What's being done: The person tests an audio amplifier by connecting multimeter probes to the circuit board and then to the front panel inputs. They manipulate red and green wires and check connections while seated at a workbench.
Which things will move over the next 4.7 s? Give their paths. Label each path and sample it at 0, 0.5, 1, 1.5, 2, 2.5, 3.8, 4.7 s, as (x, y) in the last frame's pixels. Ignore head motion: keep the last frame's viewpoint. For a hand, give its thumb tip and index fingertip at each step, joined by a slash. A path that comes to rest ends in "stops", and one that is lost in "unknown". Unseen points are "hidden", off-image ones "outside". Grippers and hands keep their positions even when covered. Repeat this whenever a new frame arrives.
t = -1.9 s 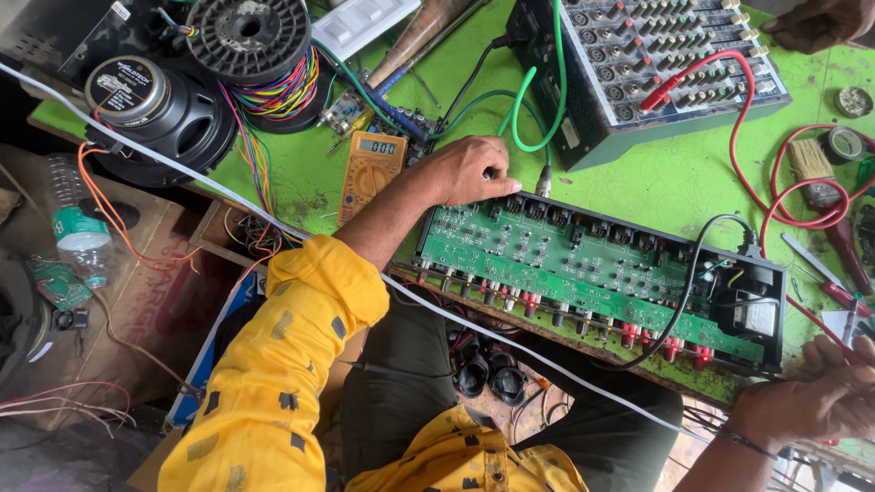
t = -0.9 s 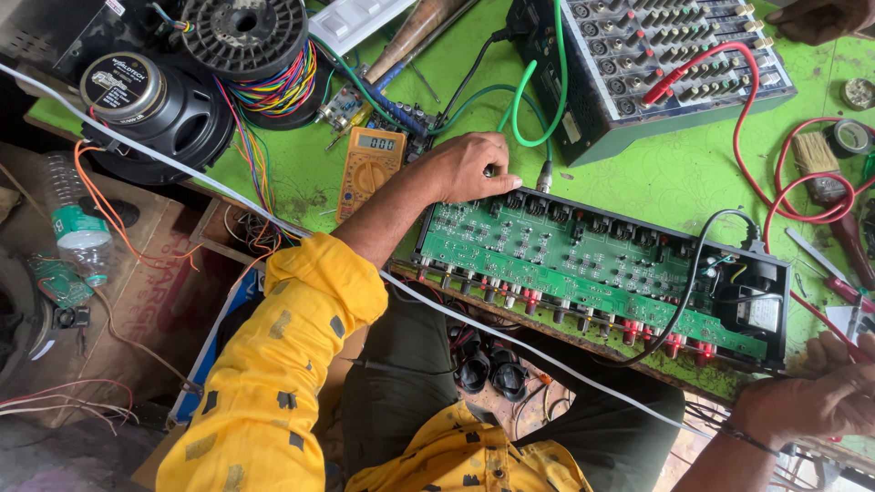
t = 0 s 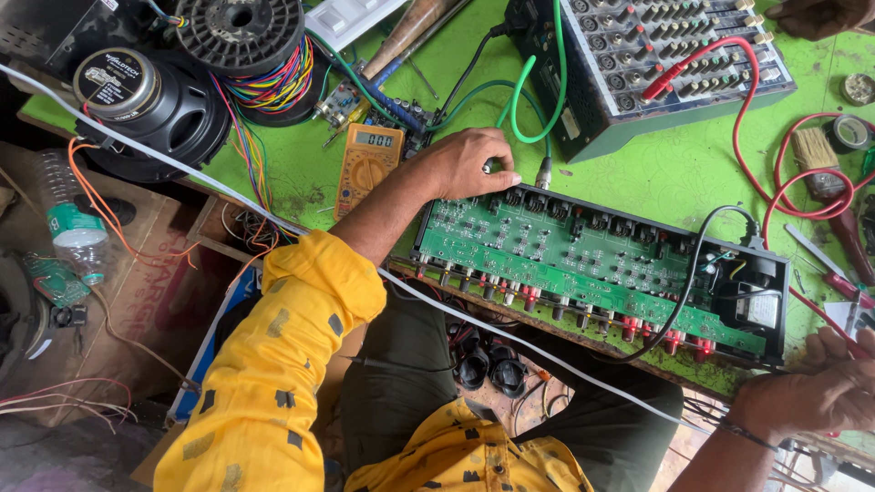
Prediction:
red audio cable with jack plugs: (772, 205) (767, 184) (760, 169) (817, 213) (823, 218) (812, 231) (809, 237) (806, 242)
left hand: (514, 182)/(500, 173) (514, 162)/(496, 156) (511, 147)/(486, 145) (571, 195)/(546, 189) (567, 197)/(547, 190) (557, 210)/(534, 202) (551, 216)/(527, 215) (548, 221)/(527, 216)
right hand: outside/(863, 344) (862, 343)/(855, 323) (856, 327)/(850, 305) outside outside outside outside outside

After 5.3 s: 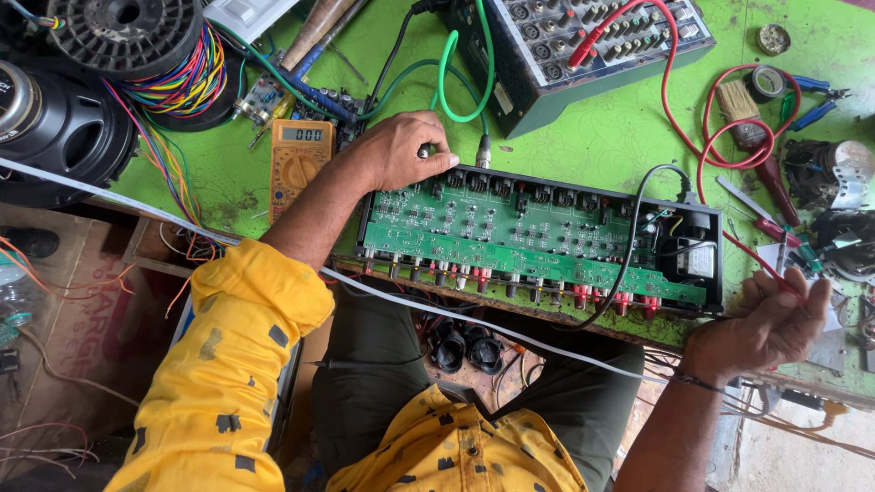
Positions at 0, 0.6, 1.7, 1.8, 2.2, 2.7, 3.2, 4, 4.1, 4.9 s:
red audio cable with jack plugs: (703, 157) (714, 162) (856, 234) (838, 243) (826, 258) (811, 241) stops
left hand: (451, 163)/(435, 160) (443, 118)/(448, 145) (675, 361)/(666, 345) (685, 396)/(683, 370) (686, 407)/(690, 397) (671, 383)/(670, 380) (676, 388)/(676, 377) (698, 379)/(665, 377) (697, 382)/(664, 380) (698, 391)/(658, 381)
right hand: (803, 297)/(831, 283) (815, 306)/(838, 292) outside outside outside outside outside (873, 383)/outside (872, 385)/outside outside

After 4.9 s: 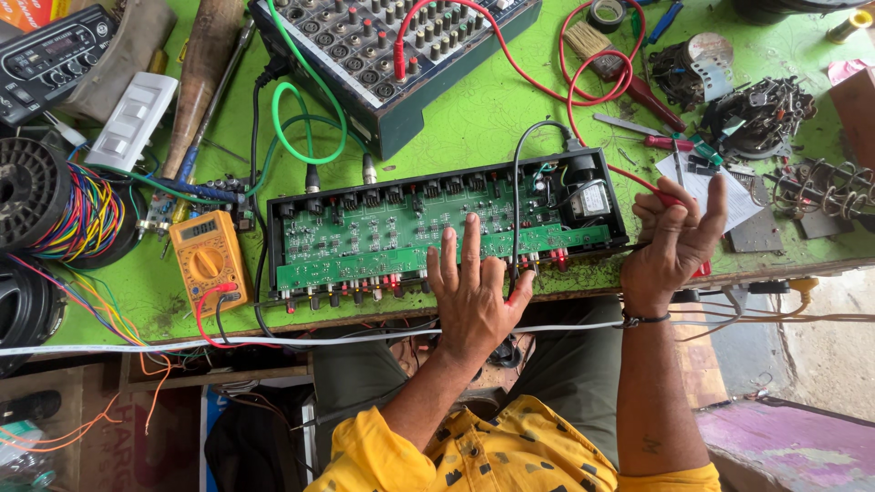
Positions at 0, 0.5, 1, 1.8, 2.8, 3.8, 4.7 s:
red audio cable with jack plugs: (570, 101) (577, 99) (572, 95) (573, 96) (567, 101) (544, 106) (539, 105)
left hand: (528, 271)/(492, 277) (556, 263)/(537, 267) (551, 257)/(536, 258) (569, 277)/(550, 262) (536, 282)/(535, 276) (500, 284)/(498, 280) (458, 279)/(453, 270)
right hand: (681, 208)/(697, 181) (682, 204)/(685, 184) (678, 197)/(682, 179) (680, 199)/(685, 178) (676, 205)/(682, 182) (652, 207)/(651, 190) (645, 210)/(652, 188)

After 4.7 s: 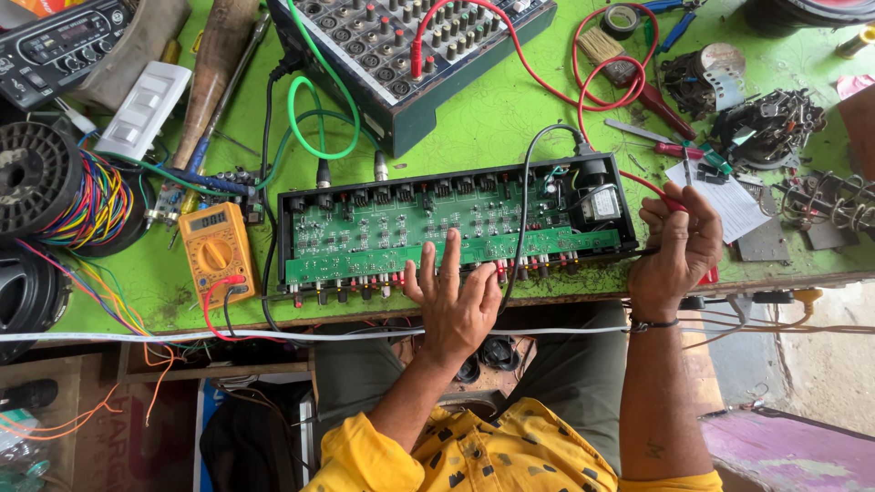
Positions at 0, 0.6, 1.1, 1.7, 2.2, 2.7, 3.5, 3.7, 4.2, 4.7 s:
red audio cable with jack plugs: (581, 107) (577, 106) (579, 106) (578, 106) (576, 107) (573, 107) (573, 108) (572, 109) (573, 108) (558, 112)
left hand: (494, 275)/(489, 266) (490, 274)/(488, 265) (490, 276)/(486, 264) (491, 283)/(467, 269) (480, 288)/(468, 279) (471, 283)/(475, 280) (484, 285)/(468, 271) (470, 277)/(468, 269) (474, 277)/(467, 267) (462, 287)/(451, 271)
right hand: (684, 213)/(691, 191) (677, 212)/(681, 193) (684, 213)/(683, 192) (684, 213)/(678, 193) (677, 213)/(672, 192) (673, 213)/(668, 191) (688, 216)/(674, 194) (687, 217)/(679, 194) (673, 215)/(682, 195) (681, 198)/(683, 185)

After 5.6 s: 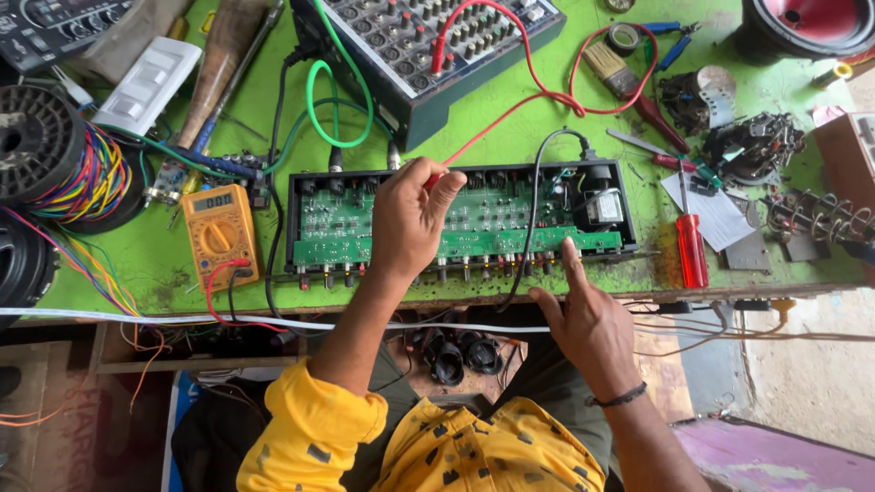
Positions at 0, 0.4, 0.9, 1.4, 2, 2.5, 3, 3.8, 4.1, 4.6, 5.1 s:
red audio cable with jack plugs: (554, 96) (546, 104) (504, 100) (460, 90) (454, 100) (439, 103) (433, 103) (412, 113) (400, 115) (407, 115) (387, 119)
left hand: (460, 181)/(444, 189) (393, 198)/(406, 198) (247, 237)/(261, 234) (211, 267)/(219, 262) (210, 264)/(217, 265) (203, 273)/(216, 266) (170, 270)/(194, 252) (149, 275)/(180, 242) (168, 274)/(171, 261) (178, 272)/(186, 238) (131, 301)/(167, 240)
right hand: (533, 292)/(577, 237) (506, 297)/(541, 238) (493, 297)/(540, 237) (449, 301)/(485, 240) (428, 307)/(456, 258) (374, 334)/(396, 262) (338, 337)/(353, 262) (287, 353)/(296, 268) (311, 329)/(335, 243) (288, 359)/(301, 261) (304, 350)/(323, 261)

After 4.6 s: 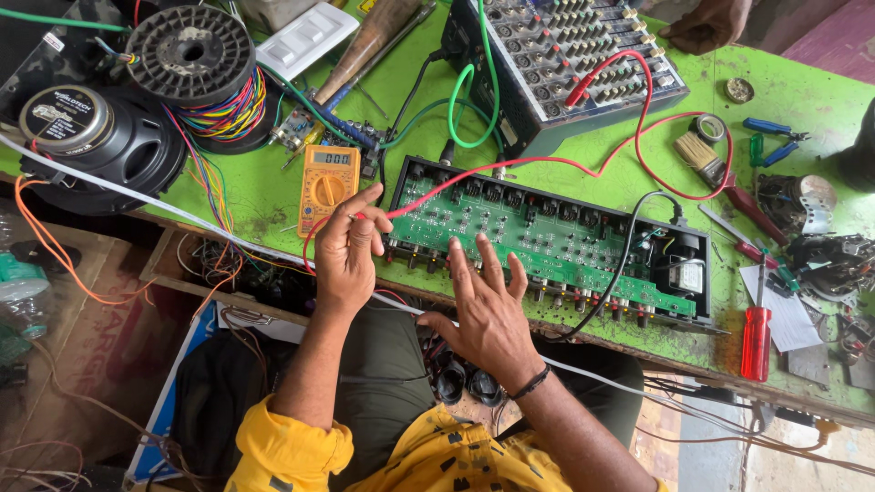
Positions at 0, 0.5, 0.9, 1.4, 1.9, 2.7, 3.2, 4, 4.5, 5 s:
red audio cable with jack plugs: (622, 145) (621, 144) (626, 144) (627, 145) (628, 142) (628, 146) (636, 153) (646, 160) stops
left hand: (370, 216)/(379, 190) (349, 228)/(373, 187) (374, 232)/(394, 187) (384, 244)/(402, 194) (400, 261)/(414, 209) (392, 281)/(418, 213) (426, 297)/(435, 235) (430, 298)/(431, 261) (413, 310)/(429, 256) (432, 311)/(438, 269)
right hand: (417, 322)/(461, 240) (431, 319)/(480, 245) (436, 324)/(482, 246) (436, 322)/(486, 242) (434, 321)/(479, 243) (444, 322)/(480, 238) (448, 324)/(479, 248) (456, 324)/(483, 253) (456, 321)/(482, 252) (462, 312)/(496, 244)

